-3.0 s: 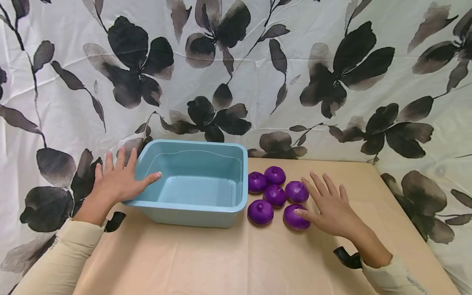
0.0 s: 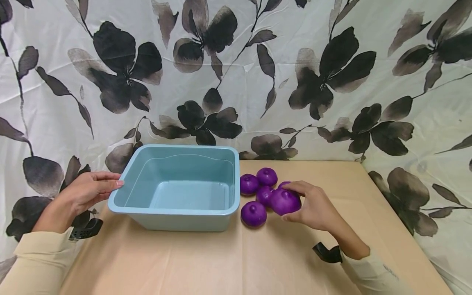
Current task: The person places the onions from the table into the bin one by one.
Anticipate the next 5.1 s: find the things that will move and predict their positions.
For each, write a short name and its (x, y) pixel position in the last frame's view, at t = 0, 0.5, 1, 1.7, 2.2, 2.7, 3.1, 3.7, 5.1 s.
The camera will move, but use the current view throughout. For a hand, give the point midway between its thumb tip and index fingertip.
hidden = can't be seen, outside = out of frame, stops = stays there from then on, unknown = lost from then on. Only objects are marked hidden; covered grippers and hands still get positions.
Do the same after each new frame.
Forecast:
purple onion: (285, 202) (274, 194) (259, 185) (228, 177) (210, 170) (191, 165) (175, 161) (163, 160) (159, 178)
right hand: (287, 203) (277, 196) (260, 187) (231, 179) (213, 172) (194, 166) (178, 162) (167, 162) (165, 179)

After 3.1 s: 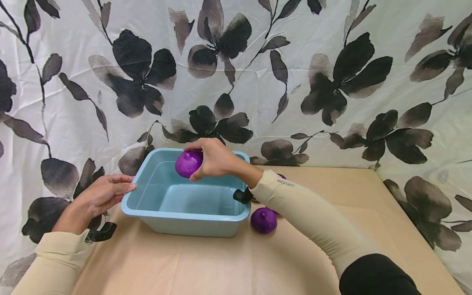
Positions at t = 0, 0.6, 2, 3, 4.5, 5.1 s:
purple onion: (189, 164) (176, 163) (171, 181) (177, 194) stops
right hand: (191, 165) (180, 165) (177, 181) (178, 175) (304, 198) (304, 200)

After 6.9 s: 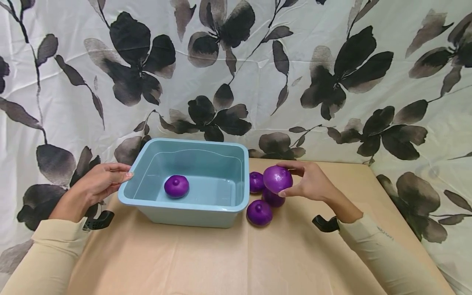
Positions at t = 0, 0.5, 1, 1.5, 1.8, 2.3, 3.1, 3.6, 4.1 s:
purple onion: (277, 179) (263, 174) (239, 173) (213, 172) (194, 174) (170, 184) (161, 198) (171, 201) (171, 201)
right hand: (283, 180) (269, 174) (244, 174) (217, 174) (199, 176) (173, 185) (166, 199) (169, 187) (257, 162)

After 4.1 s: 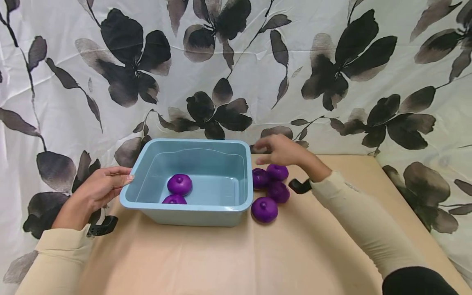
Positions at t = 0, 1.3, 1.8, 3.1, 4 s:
purple onion: (278, 193) (283, 192) (285, 185) (215, 156) (197, 168)
right hand: (259, 158) (286, 191) (286, 184) (219, 155) (201, 172)

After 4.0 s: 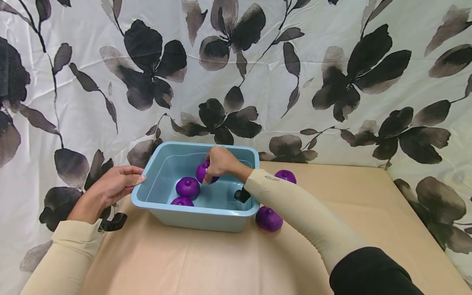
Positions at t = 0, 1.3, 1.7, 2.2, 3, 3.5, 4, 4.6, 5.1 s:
purple onion: (206, 172) (208, 189) stops
purple onion: (285, 177) (285, 177) (285, 177) (285, 179) (292, 178) (286, 176) (281, 170) (256, 168) (234, 170)
right hand: (210, 176) (242, 142) (291, 177) (289, 180) (295, 180) (292, 178) (284, 172) (257, 168) (236, 172)

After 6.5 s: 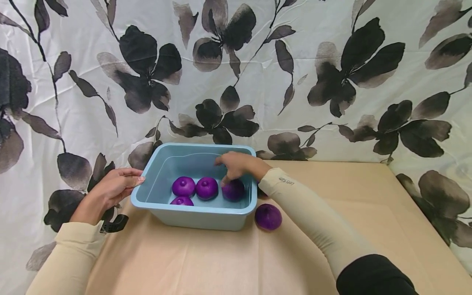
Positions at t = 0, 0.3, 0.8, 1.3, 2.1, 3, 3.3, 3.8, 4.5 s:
purple onion: (268, 217) (268, 217) (268, 217) (267, 217) (271, 215) (266, 195) (254, 192) (229, 192) (196, 187)
right hand: (223, 174) (239, 155) (269, 205) (270, 217) (274, 217) (266, 198) (254, 194) (230, 195) (199, 190)

